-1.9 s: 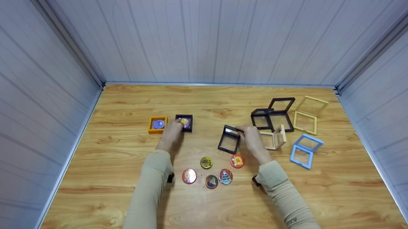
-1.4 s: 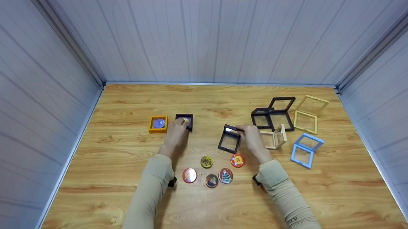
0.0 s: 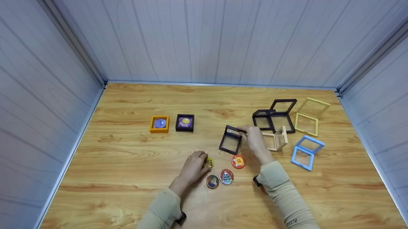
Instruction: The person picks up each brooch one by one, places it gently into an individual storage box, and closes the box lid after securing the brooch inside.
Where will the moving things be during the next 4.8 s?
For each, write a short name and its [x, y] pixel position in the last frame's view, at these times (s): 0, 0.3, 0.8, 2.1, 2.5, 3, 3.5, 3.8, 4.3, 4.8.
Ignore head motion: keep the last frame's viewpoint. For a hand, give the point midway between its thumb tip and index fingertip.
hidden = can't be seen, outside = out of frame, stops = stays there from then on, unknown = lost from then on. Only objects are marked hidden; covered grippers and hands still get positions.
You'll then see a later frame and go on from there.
yellow and black round brooch: [209, 162] [209, 163] [211, 163] [229, 145] [231, 143] stops
left hand: [207, 160] [207, 161] [210, 160] [227, 144] [229, 142] [230, 141] [230, 141] [227, 142] [221, 146] [221, 147]

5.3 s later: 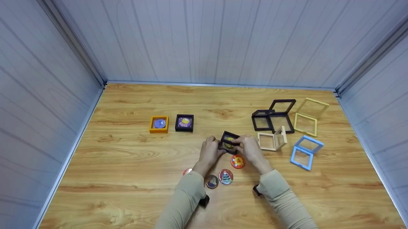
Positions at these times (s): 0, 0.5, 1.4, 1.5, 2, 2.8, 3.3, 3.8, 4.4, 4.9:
small black hinged display box: [229, 142] [230, 142] [230, 142] [230, 142] [231, 143] [231, 143] [225, 140] [219, 135] [213, 128] [210, 124]
yellow and black round brooch: [229, 142] [229, 142] [229, 142] [229, 142] [231, 143] [230, 143] [225, 140] [219, 135] [213, 128] [211, 124]
beige hinged display box: [272, 140] [272, 140] [272, 140] [272, 140] [272, 140] [272, 140] [271, 140] [269, 142] [265, 145] [258, 148]
left hand: [221, 147] [221, 146] [221, 145] [221, 145] [225, 145] [226, 145] [221, 143] [215, 138] [208, 131] [205, 127]
right hand: [231, 143] [230, 148] [229, 151] [229, 151] [238, 143] [275, 132] [282, 135] [280, 139] [275, 142] [268, 144]

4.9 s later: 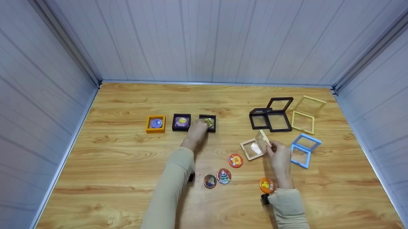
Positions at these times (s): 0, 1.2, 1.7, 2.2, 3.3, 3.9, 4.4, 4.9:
red and yellow round brooch: [235, 160] [235, 160] [235, 160] [236, 160] [241, 157] [247, 150] stops
left hand: [202, 127] [217, 131] [228, 148] [236, 159] [241, 155] [246, 149] stops

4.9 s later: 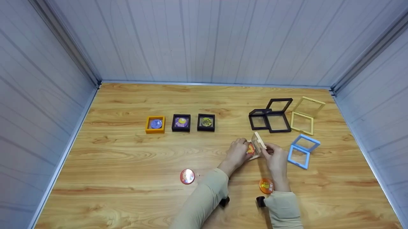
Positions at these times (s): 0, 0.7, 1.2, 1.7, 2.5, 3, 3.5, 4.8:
beige hinged display box: [254, 148] [252, 148] [250, 149] [248, 151] [248, 150] [248, 150] [250, 150] [244, 146]
left hand: [248, 148] [241, 147] [236, 147] [237, 147] [236, 147] [237, 146] [240, 146] [234, 147]
right hand: [261, 145] [260, 145] [257, 147] [249, 152] [244, 158] [244, 157] [253, 146] [261, 109]

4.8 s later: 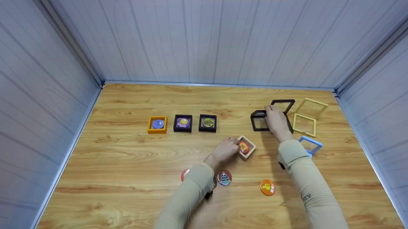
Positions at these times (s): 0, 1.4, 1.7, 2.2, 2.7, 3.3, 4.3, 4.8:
beige hinged display box: [245, 147] [233, 127] stops
red and yellow round brooch: [244, 148] [233, 128] [232, 125] stops
small black hinged display box: [261, 120] [258, 127] [255, 133] [250, 144] [247, 151] stops
left hand: [235, 148] [226, 130] [226, 130] [228, 127] [231, 124] [221, 141] [224, 178] [224, 178]
right hand: [263, 110] [260, 119] [258, 126] [253, 136] [251, 143] stops

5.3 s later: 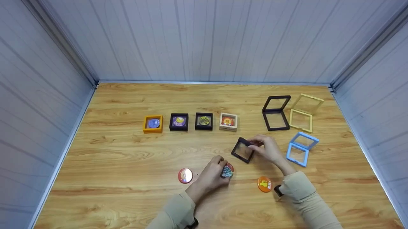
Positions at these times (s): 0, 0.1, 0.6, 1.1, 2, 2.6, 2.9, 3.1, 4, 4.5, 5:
round Christmas tree brooch: [227, 170] [229, 167] [238, 156] [243, 151] stops
left hand: [226, 169] [228, 166] [236, 155] [242, 149] [244, 148] [235, 151] [234, 152] [234, 151] [234, 152] [234, 150] [237, 152]
right hand: [246, 143] [246, 143] [246, 143] [246, 142] [245, 143] [246, 143] [245, 143] [245, 145] [239, 155] [239, 156] [248, 153]

